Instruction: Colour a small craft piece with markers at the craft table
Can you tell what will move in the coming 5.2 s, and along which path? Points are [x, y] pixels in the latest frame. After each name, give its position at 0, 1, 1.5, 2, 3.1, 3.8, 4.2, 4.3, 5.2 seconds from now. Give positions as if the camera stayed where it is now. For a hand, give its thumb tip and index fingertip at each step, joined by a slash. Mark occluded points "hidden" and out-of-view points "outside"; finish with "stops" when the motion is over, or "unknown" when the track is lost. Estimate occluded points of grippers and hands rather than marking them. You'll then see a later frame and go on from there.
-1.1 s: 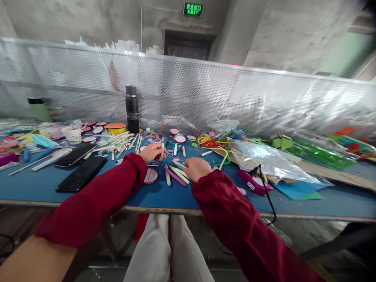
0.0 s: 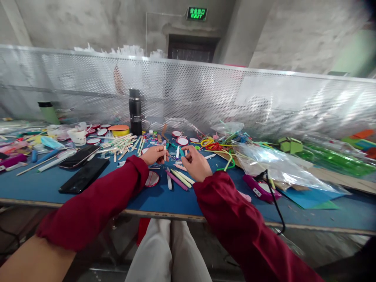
teal marker: [186, 154] [180, 158] stops
right hand: [184, 157]/[182, 153] [174, 153]/[172, 153] stops

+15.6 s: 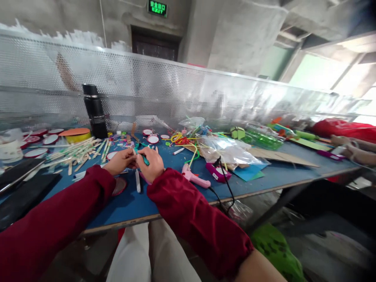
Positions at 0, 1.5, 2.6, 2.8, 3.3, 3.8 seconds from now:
teal marker: [144, 159] [147, 158] [148, 156] [152, 157] stops

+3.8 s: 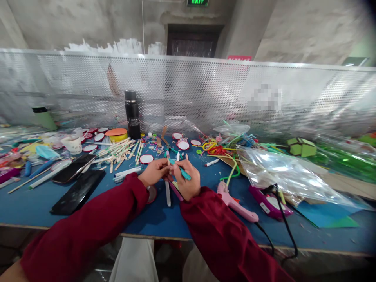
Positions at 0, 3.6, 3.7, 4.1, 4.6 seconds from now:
teal marker: [184, 173] hidden [188, 169] [191, 168] [194, 167]
small pink-tipped craft stick: [169, 161] [174, 159] [170, 156] [174, 154] [177, 150]
left hand: [176, 167]/[171, 170] [177, 170]/[180, 162] [174, 163]/[175, 159] [183, 162]/[180, 161] [184, 159]/[183, 159]

